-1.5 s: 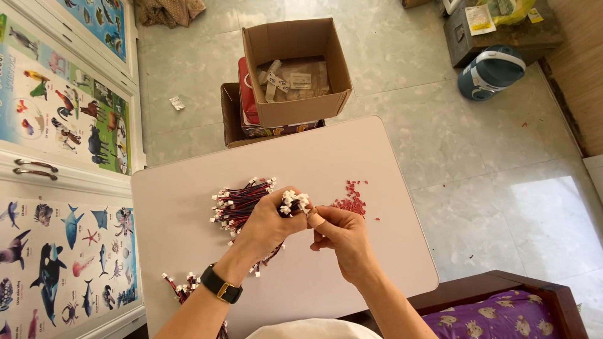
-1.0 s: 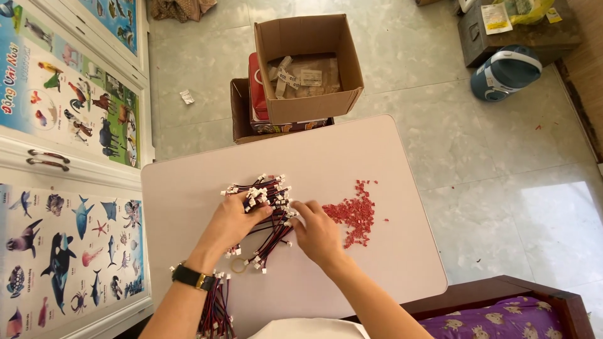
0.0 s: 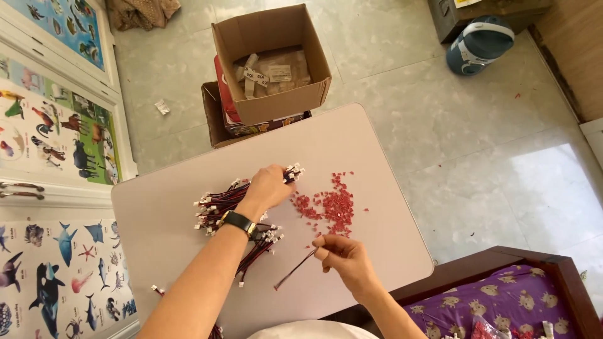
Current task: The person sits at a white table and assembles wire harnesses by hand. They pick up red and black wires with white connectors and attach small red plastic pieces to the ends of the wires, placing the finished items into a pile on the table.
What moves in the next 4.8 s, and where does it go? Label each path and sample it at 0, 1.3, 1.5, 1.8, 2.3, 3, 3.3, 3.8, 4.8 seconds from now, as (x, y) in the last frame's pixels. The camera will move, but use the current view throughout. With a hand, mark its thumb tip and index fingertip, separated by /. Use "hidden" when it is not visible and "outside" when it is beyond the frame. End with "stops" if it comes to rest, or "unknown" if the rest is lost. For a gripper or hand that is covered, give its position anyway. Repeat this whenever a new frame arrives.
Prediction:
bundle of red and black wires with white connectors: (285, 177) (291, 232) (282, 242) (271, 251) (273, 238) (272, 201) (289, 202) (279, 227) (264, 243)
red and black wire: (296, 268) (315, 228) (304, 238) (292, 246) (295, 250) hidden hidden hidden hidden
red and black wire: hidden hidden hidden hidden hidden (270, 261) (284, 258) (298, 230) (285, 245)
left hand: (292, 186)/(286, 185) (309, 239)/(310, 230) (298, 246)/(300, 235) (288, 253)/(290, 248) (294, 255)/(294, 245) (281, 208)/(274, 206) (287, 208)/(283, 202) (298, 231)/(289, 236) (287, 252)/(280, 254)
right hand: (318, 252)/(314, 243) (321, 232)/(318, 218) (312, 236)/(303, 238) (300, 243)/(293, 248) (294, 242)/(289, 252) (293, 261)/(293, 253) (303, 244)/(299, 242) (301, 225)/(296, 226) (292, 241)/(290, 244)

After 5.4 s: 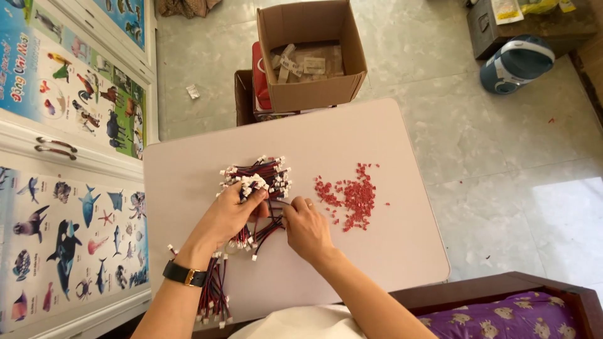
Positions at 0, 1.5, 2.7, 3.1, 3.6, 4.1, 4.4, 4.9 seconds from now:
bundle of red and black wires with white connectors: (250, 193) (300, 192) (285, 194) (252, 184) (313, 167) (311, 171) (300, 188) (297, 195)
red and black wire: hidden (318, 200) (306, 205) (276, 206) hidden hidden hidden hidden
red and black wire: hidden hidden hidden hidden (296, 208) (308, 198) (317, 194) (316, 199)
left hand: (266, 190)/(267, 200) (324, 201)/(308, 202) (309, 206)/(300, 209) (270, 185)/(270, 202) (317, 178)/(310, 174) (319, 187)/(312, 187) (324, 196)/(309, 204) (317, 204)/(299, 210)
right hand: (286, 218)/(288, 215) (321, 199)/(315, 199) (309, 201)/(307, 206) (303, 208)/(298, 200) (306, 215)/(306, 211) (327, 192)/(320, 194) (323, 194)/(317, 193) (319, 198)/(322, 192)

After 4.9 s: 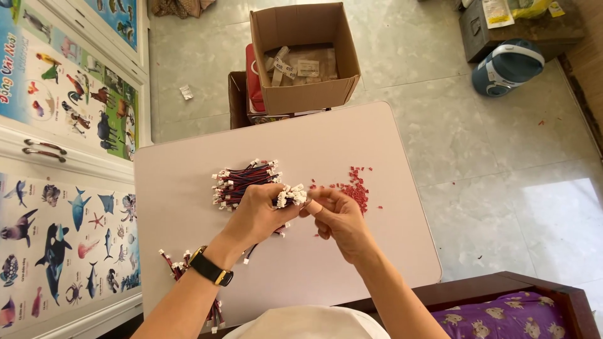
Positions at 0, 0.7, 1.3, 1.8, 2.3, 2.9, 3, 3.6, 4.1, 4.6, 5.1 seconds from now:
bundle of red and black wires with white connectors: (286, 199) (278, 198) (276, 206) (280, 213) (285, 213) (281, 212) (274, 209) (250, 182) (315, 174) (310, 185) (299, 195)
red and black wire: (306, 202) (298, 200) (293, 225) (306, 205) (305, 213) (307, 212) (301, 214) (276, 205) hidden hidden hidden
red and black wire: hidden hidden hidden hidden hidden hidden hidden hidden (299, 212) (317, 200) (318, 204)
left hand: (307, 209)/(289, 214) (309, 206)/(299, 212) (299, 205)/(298, 205) (310, 207)/(309, 209) (298, 212)/(299, 207) (304, 218)/(302, 219) (302, 220)/(295, 223) (266, 179)/(264, 195) (309, 179)/(308, 175) (322, 196)/(315, 195) (319, 206)/(307, 209)
right hand: (309, 202)/(313, 195) (307, 202)/(305, 200) (310, 209)/(310, 203) (308, 208)/(310, 207) (310, 208)/(307, 212) (310, 213)/(306, 215) (303, 216)/(302, 217) (295, 208)/(297, 207) (309, 219)/(314, 213) (322, 196)/(317, 199) (321, 202)/(317, 202)

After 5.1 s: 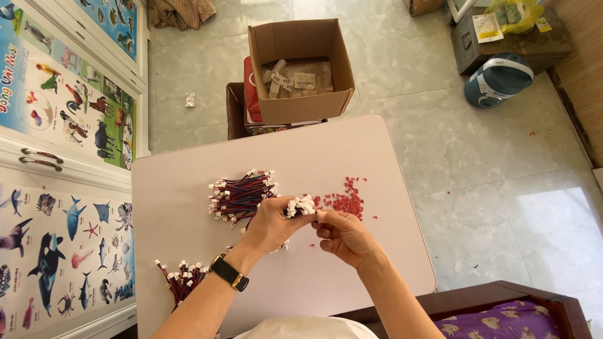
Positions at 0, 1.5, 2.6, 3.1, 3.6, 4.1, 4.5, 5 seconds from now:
bundle of red and black wires with white connectors: (296, 209) (277, 210) (299, 187) (303, 194) (293, 215) (289, 221) (286, 223) (270, 216)
red and black wire: (315, 218) (297, 216) hidden hidden hidden hidden hidden hidden
red and black wire: hidden hidden (294, 218) (311, 213) (313, 218) (307, 226) (306, 225) (286, 223)
left hand: (316, 220)/(305, 223) (296, 226)/(287, 226) (299, 195)/(293, 193) (314, 207)/(307, 200) (310, 224)/(307, 220) (300, 231)/(299, 226) (303, 232)/(297, 229) (292, 232)/(282, 228)
right hand: (318, 215)/(314, 215) (301, 217)/(300, 218) (315, 211)/(312, 214) (314, 206)/(310, 211) (318, 219)/(311, 216) (312, 221)/(309, 227) (310, 218)/(305, 224) (287, 223)/(287, 232)

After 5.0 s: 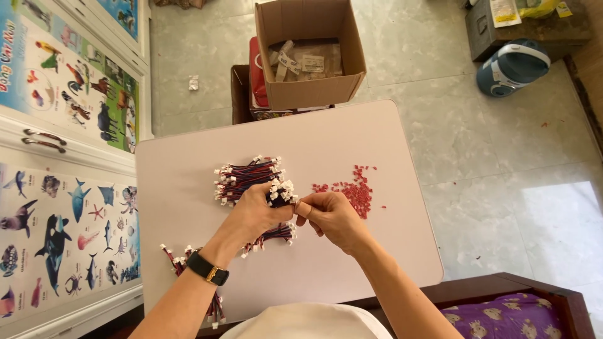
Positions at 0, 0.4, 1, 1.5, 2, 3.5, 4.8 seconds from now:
bundle of red and black wires with white connectors: (278, 197) (233, 189) (281, 198) (294, 199) (298, 204) (311, 203) (241, 179)
red and black wire: (295, 204) (274, 202) hidden hidden hidden hidden hidden
red and black wire: hidden hidden (306, 204) (311, 208) (308, 224) (331, 205) (274, 198)
left hand: (301, 214)/(291, 210) (258, 187)/(259, 205) (305, 210)/(293, 214) (316, 208)/(308, 214) (316, 218)/(305, 224) (332, 213)/(327, 214) (267, 177)/(261, 192)
right hand: (296, 205)/(295, 214) (296, 204)/(293, 194) (316, 202)/(314, 196) (316, 208)/(313, 204) (325, 217)/(321, 214) (334, 205)/(328, 206) (295, 202)/(298, 194)

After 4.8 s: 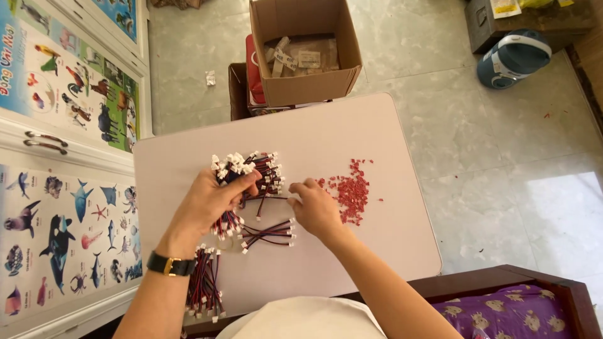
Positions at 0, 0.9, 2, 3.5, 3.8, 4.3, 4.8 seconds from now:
bundle of red and black wires with white connectors: (231, 179) (297, 170) (289, 198) (308, 179) (310, 179) (298, 194) (295, 196)
red and black wire: hidden (295, 201) (309, 200) hidden hidden hidden hidden
red and black wire: hidden hidden hidden (293, 225) (298, 214) (312, 205) (299, 228)
left hand: (256, 176)/(252, 192) (307, 181)/(300, 183) (306, 207)/(302, 208) (303, 184)/(301, 180) (310, 186)/(304, 182) (317, 203)/(308, 202) (317, 205)/(292, 213)
right hand: (290, 201)/(292, 193) (317, 194)/(313, 194) (311, 197)/(306, 199) (317, 217)/(312, 212) (322, 203)/(318, 204) (320, 199)/(314, 200) (318, 200)/(313, 205)

